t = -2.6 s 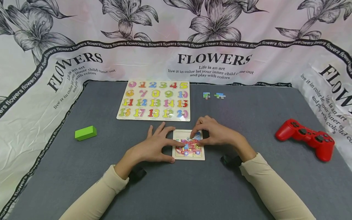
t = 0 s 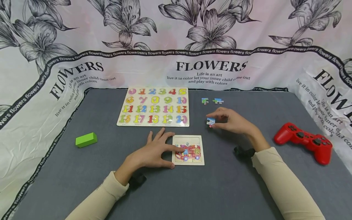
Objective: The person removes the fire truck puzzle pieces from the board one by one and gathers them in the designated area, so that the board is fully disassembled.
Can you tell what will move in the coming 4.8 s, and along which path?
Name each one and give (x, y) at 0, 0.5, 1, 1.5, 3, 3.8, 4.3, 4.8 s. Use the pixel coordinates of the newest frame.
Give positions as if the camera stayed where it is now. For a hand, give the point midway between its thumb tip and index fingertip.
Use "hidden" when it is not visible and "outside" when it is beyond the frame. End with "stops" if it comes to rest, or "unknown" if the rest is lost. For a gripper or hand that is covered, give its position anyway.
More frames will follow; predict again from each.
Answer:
light blue jigsaw piece with red tab: (211, 122) (230, 107) (234, 104) (232, 103) stops
right hand: (212, 122) (231, 106) (233, 104) (232, 102) (233, 101) (232, 101) stops

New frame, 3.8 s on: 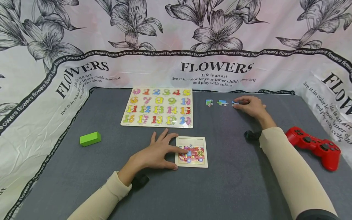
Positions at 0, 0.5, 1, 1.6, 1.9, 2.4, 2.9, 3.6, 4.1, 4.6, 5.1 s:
right hand: (237, 103) (237, 102) (238, 101) (219, 110) (207, 125) (192, 146) (189, 150) (189, 150) (189, 150) (189, 150) (186, 152)

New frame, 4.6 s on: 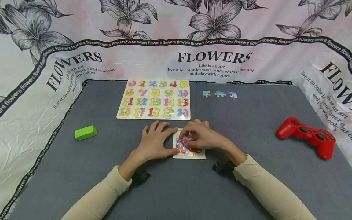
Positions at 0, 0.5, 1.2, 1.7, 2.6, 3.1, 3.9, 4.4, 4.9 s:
red and white truck cab jigsaw piece: (180, 143) (181, 143) (183, 140) (192, 126) (207, 109) (209, 106) stops
right hand: (186, 142) (184, 143) (186, 139) (195, 127) (209, 110) (212, 106) (211, 104) stops

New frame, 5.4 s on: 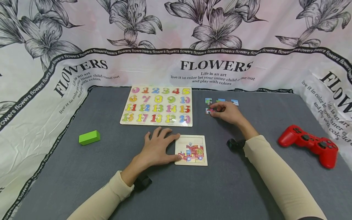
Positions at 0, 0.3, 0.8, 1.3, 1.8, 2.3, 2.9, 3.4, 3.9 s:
right hand: (213, 111) (214, 110) (205, 123) (197, 140) (195, 146) (194, 148) stops

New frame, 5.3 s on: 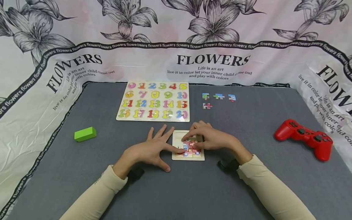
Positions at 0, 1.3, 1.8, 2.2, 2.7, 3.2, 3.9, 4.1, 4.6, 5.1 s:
red and blue jigsaw piece: (188, 145) (188, 144) (188, 145) (188, 145) (189, 139) (205, 119) (220, 110) stops
right hand: (191, 143) (188, 145) (188, 145) (188, 144) (191, 137) (207, 119) (221, 109) stops

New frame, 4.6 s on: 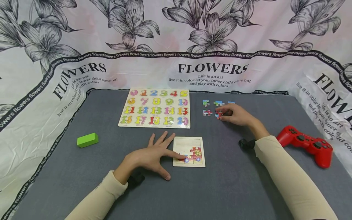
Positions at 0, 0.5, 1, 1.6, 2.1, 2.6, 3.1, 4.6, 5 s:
right hand: (220, 115) (220, 114) (220, 114) (221, 111) (207, 131) (200, 147) (197, 152) stops

